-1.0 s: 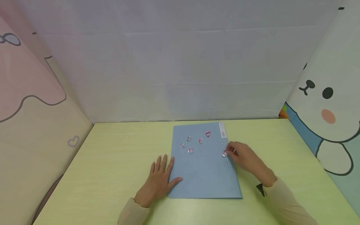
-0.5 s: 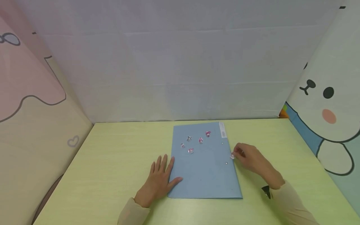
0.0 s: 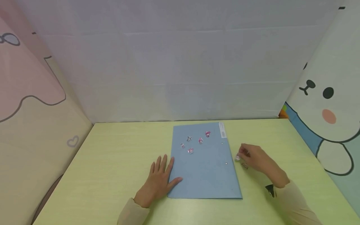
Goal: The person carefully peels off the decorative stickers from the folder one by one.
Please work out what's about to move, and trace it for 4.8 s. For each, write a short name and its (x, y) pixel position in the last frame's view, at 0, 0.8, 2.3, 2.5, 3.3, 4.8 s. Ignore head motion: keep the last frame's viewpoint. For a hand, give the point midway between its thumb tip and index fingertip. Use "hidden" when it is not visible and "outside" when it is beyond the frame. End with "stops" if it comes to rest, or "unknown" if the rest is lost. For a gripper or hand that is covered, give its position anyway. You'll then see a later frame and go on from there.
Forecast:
pink and white character sticker: (237, 158) (246, 159) (253, 162) (253, 162) (253, 163) hidden
right hand: (238, 156) (248, 156) (255, 160) (254, 160) (238, 148) (215, 136)

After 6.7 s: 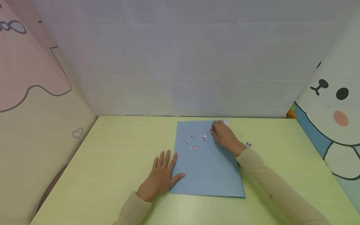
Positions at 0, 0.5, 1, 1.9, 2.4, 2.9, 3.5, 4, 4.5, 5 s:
bright pink character sticker: (212, 132) (213, 131) (219, 130) (230, 134) (236, 137) (240, 141) (240, 145) (240, 145) (240, 145) hidden
right hand: (212, 131) (216, 129) (221, 129) (232, 133) (239, 136) (242, 140) (242, 144) (242, 145) (240, 142) (234, 138)

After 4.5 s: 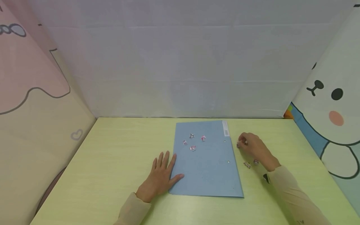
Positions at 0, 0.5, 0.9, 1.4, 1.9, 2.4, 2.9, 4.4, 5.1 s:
pink hooded character sticker: (203, 138) (203, 138) (203, 138) (203, 138) (203, 138) (203, 138) (203, 139) (210, 137) (218, 138)
right hand: (238, 143) (232, 138) (227, 136) (219, 136) (211, 137) (206, 137) (204, 139) (211, 136) (219, 137)

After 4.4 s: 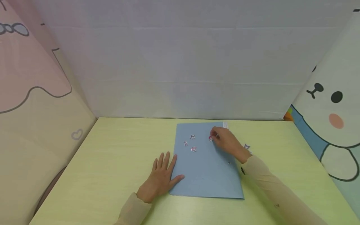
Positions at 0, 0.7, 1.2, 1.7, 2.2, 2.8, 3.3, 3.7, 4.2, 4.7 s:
pink hooded character sticker: (211, 138) (219, 139) (223, 141) (229, 141) (239, 145) (248, 148) (255, 150) (256, 153) stops
right hand: (211, 137) (219, 138) (224, 138) (231, 139) (240, 142) (250, 145) (256, 148) (258, 151) stops

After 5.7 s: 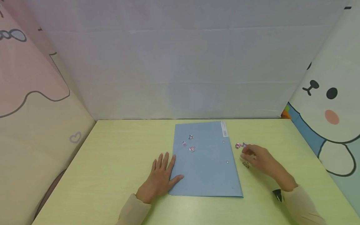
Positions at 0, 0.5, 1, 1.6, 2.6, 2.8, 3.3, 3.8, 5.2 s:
left hand: (177, 166) (177, 166) (177, 166) (176, 165) (180, 158) (181, 156) (183, 151) (187, 149) (188, 149)
right hand: (241, 156) (235, 156) (228, 159) (226, 161) stops

